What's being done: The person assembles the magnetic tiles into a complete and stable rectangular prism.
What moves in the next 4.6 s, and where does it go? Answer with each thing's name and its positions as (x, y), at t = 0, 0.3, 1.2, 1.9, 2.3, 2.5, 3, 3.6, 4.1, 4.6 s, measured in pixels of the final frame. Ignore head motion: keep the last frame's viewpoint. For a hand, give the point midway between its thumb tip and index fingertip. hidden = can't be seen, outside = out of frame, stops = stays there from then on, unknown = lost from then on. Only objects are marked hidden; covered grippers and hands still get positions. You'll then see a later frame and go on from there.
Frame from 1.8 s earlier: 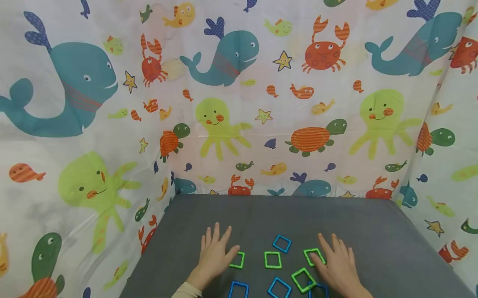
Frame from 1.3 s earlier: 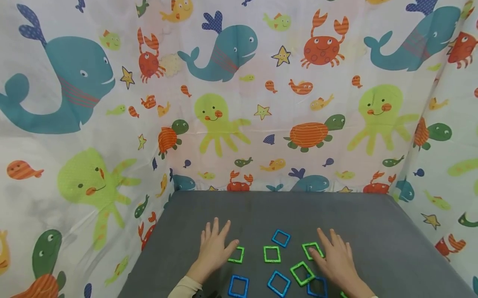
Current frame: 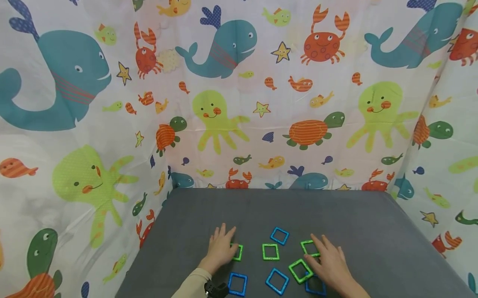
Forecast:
green square magnetic tile: (236, 252) (236, 252) hidden hidden (240, 254) (240, 255) (244, 253) (251, 251) stops
left hand: (238, 234) (240, 240) (253, 249) (251, 250) (250, 251) (249, 252) (250, 250) (254, 246) stops
right hand: (307, 243) (307, 244) (305, 249) (278, 239) (266, 250) stops

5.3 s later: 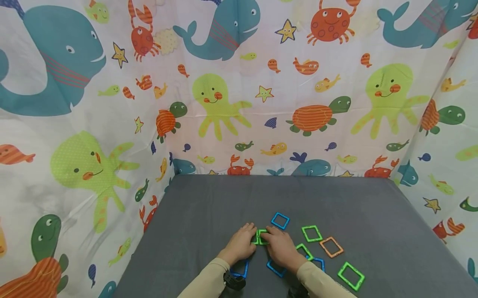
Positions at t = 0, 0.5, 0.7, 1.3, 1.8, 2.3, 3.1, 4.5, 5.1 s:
left hand: (256, 234) (257, 234) (257, 234) (257, 234) (254, 236) (247, 255) (250, 272) (252, 270) (253, 265)

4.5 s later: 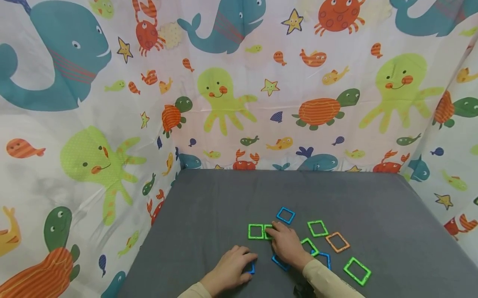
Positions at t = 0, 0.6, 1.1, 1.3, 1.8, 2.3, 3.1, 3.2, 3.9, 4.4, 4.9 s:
blue square magnetic tile: (249, 266) (251, 261) (254, 243) (253, 239) (254, 233) (250, 227) (249, 225) (249, 225) (248, 227) stops
left hand: (257, 264) (258, 259) (259, 240) (259, 236) (259, 233) (257, 225) (256, 222) (255, 222) (253, 224) stops

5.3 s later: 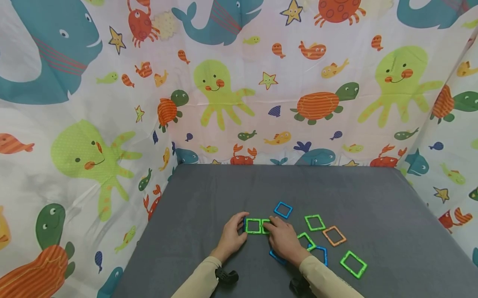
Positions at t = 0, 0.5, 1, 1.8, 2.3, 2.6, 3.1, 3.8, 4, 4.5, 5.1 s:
blue square magnetic tile: (283, 209) (283, 209) (283, 209) (281, 208) (281, 208) (280, 210) (281, 210) (273, 213) (274, 210) (268, 208) (256, 209)
right hand: (268, 228) (268, 228) (272, 213) (282, 211) (283, 213) (283, 209) (286, 208) (280, 209) (280, 205) (274, 203) (261, 204)

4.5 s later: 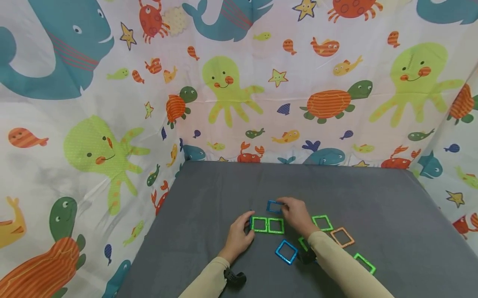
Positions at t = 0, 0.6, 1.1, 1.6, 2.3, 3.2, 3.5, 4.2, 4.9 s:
blue square magnetic tile: (275, 207) (263, 208) (260, 212) stops
right hand: (281, 202) (268, 203) (265, 209) stops

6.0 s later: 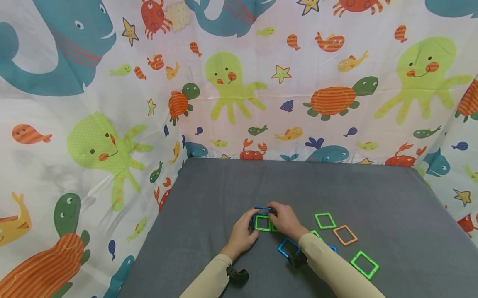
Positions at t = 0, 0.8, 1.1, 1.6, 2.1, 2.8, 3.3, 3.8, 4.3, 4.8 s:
green square magnetic tile: (325, 220) (325, 220) (325, 220) (325, 220) (326, 220) (324, 220) (324, 221) (321, 222) (296, 215) (267, 215)
right hand: (268, 210) (296, 218) (304, 224) (321, 223) (325, 222) (322, 220) (321, 219) (319, 222) (295, 214) (268, 217)

